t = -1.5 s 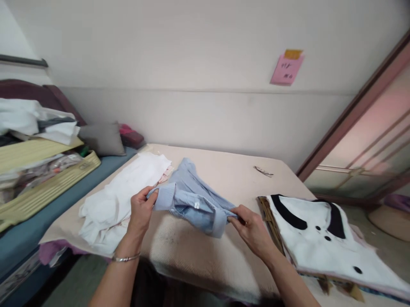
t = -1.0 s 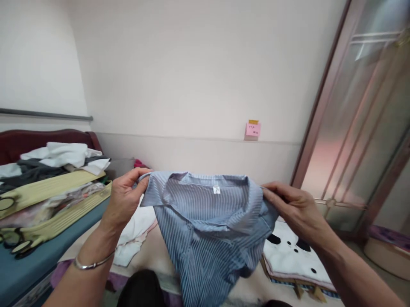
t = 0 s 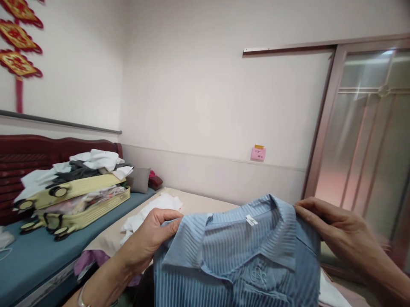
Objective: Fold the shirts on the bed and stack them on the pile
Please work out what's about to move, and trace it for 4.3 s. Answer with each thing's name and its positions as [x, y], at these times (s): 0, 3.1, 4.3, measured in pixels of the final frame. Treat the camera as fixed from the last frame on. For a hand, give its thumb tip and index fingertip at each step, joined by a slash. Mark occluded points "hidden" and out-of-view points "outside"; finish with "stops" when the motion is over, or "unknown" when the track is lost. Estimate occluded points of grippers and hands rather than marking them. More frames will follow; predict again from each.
light blue striped shirt: [237, 269] [239, 262] [222, 212]
left hand: [189, 227]/[190, 227] [190, 213]/[186, 219] [191, 209]/[195, 208]
right hand: [294, 212]/[293, 214] [276, 221]/[284, 228] [251, 226]/[247, 226]

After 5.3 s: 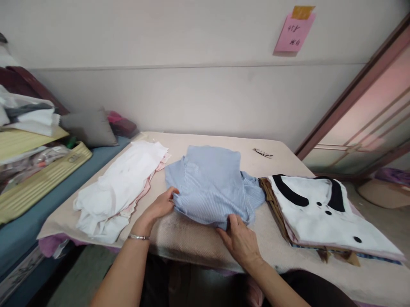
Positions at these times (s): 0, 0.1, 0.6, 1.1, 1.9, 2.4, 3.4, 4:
left hand: [173, 203]/[179, 194] [172, 213]/[182, 201] [185, 220]/[185, 215] [184, 208]/[184, 202] [194, 222]/[198, 210] [183, 197]/[187, 195] [187, 209]/[190, 208] [186, 210]/[185, 206]
right hand: [222, 227]/[228, 223] [221, 225]/[226, 217] [226, 219]/[226, 224] [230, 221]/[228, 222] [227, 216]/[229, 222] [228, 211]/[232, 218] [230, 220]/[233, 226] [227, 217]/[228, 223]

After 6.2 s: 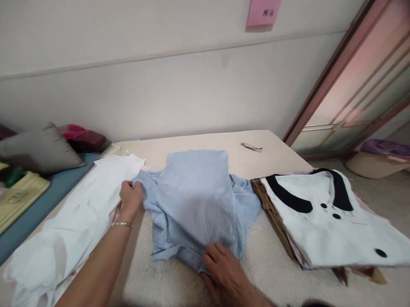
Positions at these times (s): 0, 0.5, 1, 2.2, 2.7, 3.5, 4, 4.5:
left hand: [137, 182]/[134, 183] [144, 181]/[136, 177] [153, 200]/[148, 212] [137, 245]/[150, 238] [158, 251]/[163, 248] [164, 251]/[161, 252] [158, 254]/[162, 252] [156, 255]/[161, 255]
right hand: [207, 273]/[205, 270] [207, 272]/[205, 270] [207, 273]/[205, 271] [210, 255]/[209, 260] [205, 254]/[209, 261] [208, 247]/[210, 253] stops

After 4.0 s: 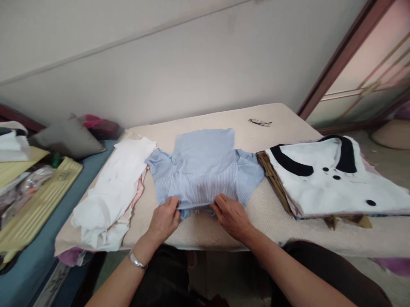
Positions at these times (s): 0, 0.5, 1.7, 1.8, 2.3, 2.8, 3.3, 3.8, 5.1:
light blue striped shirt: [205, 171] [206, 169] [208, 158] [208, 156] [206, 178] [205, 179] [206, 178] [206, 178] hidden
left hand: [176, 209]/[179, 208] [174, 208]/[178, 209] [167, 193]/[170, 195] [165, 194]/[167, 194] [178, 229]/[174, 238] [180, 226]/[183, 226] [174, 221]/[179, 222] [181, 228]/[182, 230] unknown
right hand: [213, 206]/[216, 207] [215, 207]/[215, 208] [206, 172]/[208, 170] [207, 171]/[209, 170] [214, 225]/[219, 218] [197, 233]/[198, 229] [199, 224]/[200, 225] [202, 224]/[201, 222] unknown

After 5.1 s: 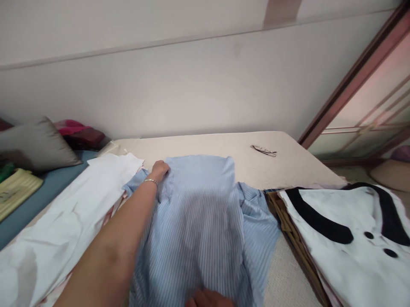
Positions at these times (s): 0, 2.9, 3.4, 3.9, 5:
light blue striped shirt: hidden [198, 225] [197, 216] [202, 240] [189, 229]

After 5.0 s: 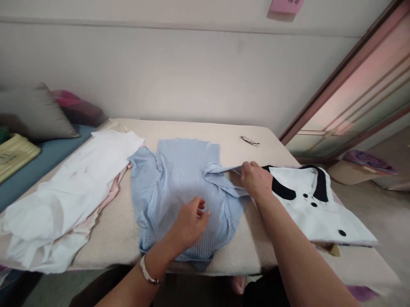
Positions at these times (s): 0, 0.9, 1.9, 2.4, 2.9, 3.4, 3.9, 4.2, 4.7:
light blue striped shirt: [186, 192] [179, 197] [180, 197] [180, 197] [180, 198] [177, 194] [177, 193] [177, 191] [176, 189]
left hand: [210, 210]/[207, 206] [230, 252]/[224, 235] unknown
right hand: [243, 167]/[243, 169] [307, 24]/[309, 36] unknown

